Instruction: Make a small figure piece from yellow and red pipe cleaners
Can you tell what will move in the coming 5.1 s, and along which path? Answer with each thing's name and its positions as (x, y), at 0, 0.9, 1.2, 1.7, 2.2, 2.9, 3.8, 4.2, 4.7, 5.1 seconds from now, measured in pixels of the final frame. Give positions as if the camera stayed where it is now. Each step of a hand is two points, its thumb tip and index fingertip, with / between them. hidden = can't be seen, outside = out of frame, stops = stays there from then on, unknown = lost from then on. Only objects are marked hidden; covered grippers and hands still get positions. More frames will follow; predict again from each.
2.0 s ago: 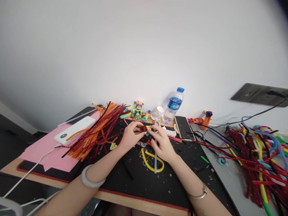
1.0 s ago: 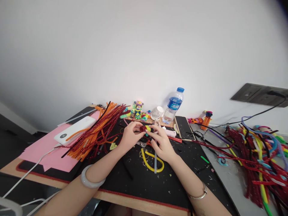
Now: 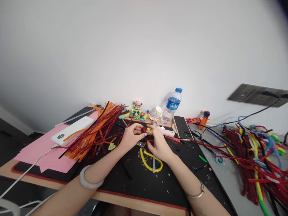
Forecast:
red and yellow pipe cleaner figure piece: (146, 130) (149, 132) (150, 132) (150, 132) (150, 131) (154, 130) stops
left hand: (146, 134)/(144, 128) (148, 135)/(147, 131) (145, 129)/(147, 131) (145, 130)/(148, 131) (144, 129)/(147, 127) (142, 130)/(141, 123) (142, 127)/(139, 132) (144, 128)/(140, 133) (146, 132)/(140, 134) (144, 129)/(137, 128)
right hand: (151, 142)/(147, 135) (153, 137)/(149, 134) (154, 136)/(149, 131) (154, 136)/(148, 130) (154, 134)/(149, 129) (157, 133)/(153, 127) stops

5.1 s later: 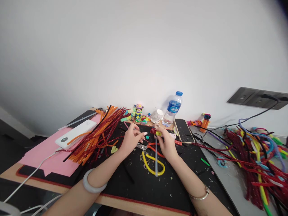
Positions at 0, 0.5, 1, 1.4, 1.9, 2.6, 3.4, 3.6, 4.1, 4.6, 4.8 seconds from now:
red and yellow pipe cleaner figure piece: (156, 132) (155, 133) (151, 135) stops
left hand: (146, 132)/(139, 131) (148, 137)/(149, 129) (148, 138)/(150, 133) (148, 138)/(149, 133) stops
right hand: (159, 136)/(156, 130) (158, 136)/(154, 131) (155, 139)/(150, 134) stops

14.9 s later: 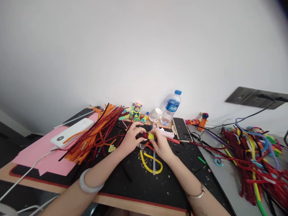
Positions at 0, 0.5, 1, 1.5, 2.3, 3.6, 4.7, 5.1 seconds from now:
left hand: (144, 138)/(146, 134) (145, 138)/(146, 135) (145, 138)/(146, 135) (145, 138)/(146, 135) (145, 137)/(146, 133) (146, 137)/(146, 128) stops

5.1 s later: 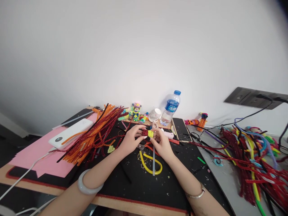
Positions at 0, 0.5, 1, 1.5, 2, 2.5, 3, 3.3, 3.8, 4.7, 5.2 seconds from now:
red and yellow pipe cleaner figure piece: (148, 133) (149, 134) (149, 132) (145, 132) (145, 132) (146, 133) (140, 131) (138, 128) stops
left hand: (145, 137)/(146, 128) (146, 138)/(148, 129) (149, 141)/(148, 129) (147, 135)/(145, 128) (147, 135)/(145, 128) (147, 135)/(146, 127) (143, 132)/(141, 123) (142, 131)/(138, 122) stops
right hand: (151, 139)/(151, 132) (152, 137)/(151, 136) (151, 137)/(150, 132) (151, 137)/(149, 131) (150, 138)/(149, 132) (151, 139)/(149, 132) (152, 138)/(152, 131) (158, 133)/(157, 137) (161, 135)/(158, 126) (165, 137)/(162, 127) (163, 135)/(163, 126)

